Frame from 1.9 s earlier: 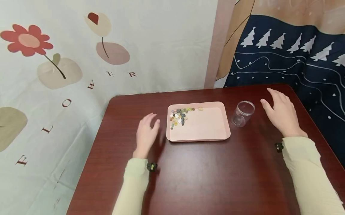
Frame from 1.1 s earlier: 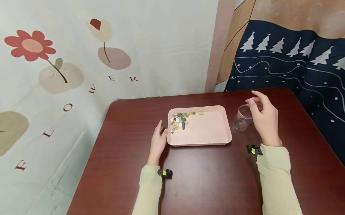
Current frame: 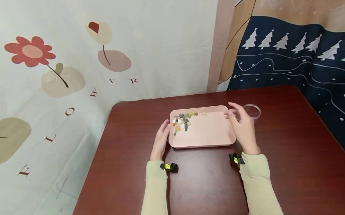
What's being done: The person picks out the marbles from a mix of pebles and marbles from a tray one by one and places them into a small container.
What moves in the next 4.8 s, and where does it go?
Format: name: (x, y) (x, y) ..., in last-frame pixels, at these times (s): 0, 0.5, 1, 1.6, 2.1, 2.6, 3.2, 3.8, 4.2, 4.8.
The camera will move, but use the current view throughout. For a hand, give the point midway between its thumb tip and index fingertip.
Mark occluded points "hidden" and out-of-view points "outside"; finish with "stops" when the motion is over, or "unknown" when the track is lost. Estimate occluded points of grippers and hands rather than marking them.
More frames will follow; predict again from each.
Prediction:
left hand: (164, 122) (164, 125) stops
right hand: (225, 107) (220, 106) (219, 105) (211, 107) (203, 107) (197, 110) (195, 112) (191, 115) (191, 116) (192, 118)

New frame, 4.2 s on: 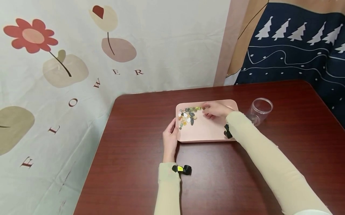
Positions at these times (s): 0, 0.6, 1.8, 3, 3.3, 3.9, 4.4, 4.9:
brownish glass marble: (204, 108) (203, 108) (206, 111) (213, 115) (218, 116) (233, 110) (241, 106) (259, 100)
right hand: (197, 110) (199, 113) (202, 113) (207, 117) (213, 116) (227, 110) (236, 107) (256, 100)

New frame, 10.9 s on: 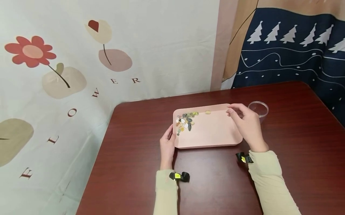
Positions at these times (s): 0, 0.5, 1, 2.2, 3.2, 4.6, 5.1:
right hand: (225, 108) (210, 104) (199, 103) (190, 113) (192, 117) stops

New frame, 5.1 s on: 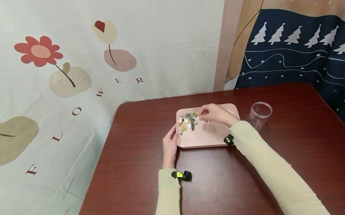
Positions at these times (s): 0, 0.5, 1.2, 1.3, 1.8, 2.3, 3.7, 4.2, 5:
yellow-green glass marble: (200, 116) (200, 117) (208, 121) (210, 122) (216, 120) (221, 119) (239, 111) (249, 108) (268, 105)
right hand: (195, 117) (196, 118) (203, 122) (205, 122) (211, 122) (216, 119) (235, 111) (245, 108) (265, 106)

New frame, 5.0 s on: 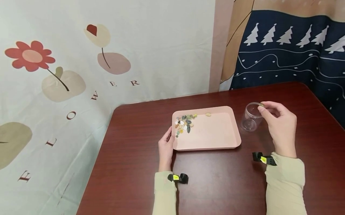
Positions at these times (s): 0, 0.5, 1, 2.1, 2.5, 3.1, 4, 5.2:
right hand: (258, 106) (263, 106) (262, 106) (259, 108) (259, 108) (259, 108) (262, 104) (220, 111)

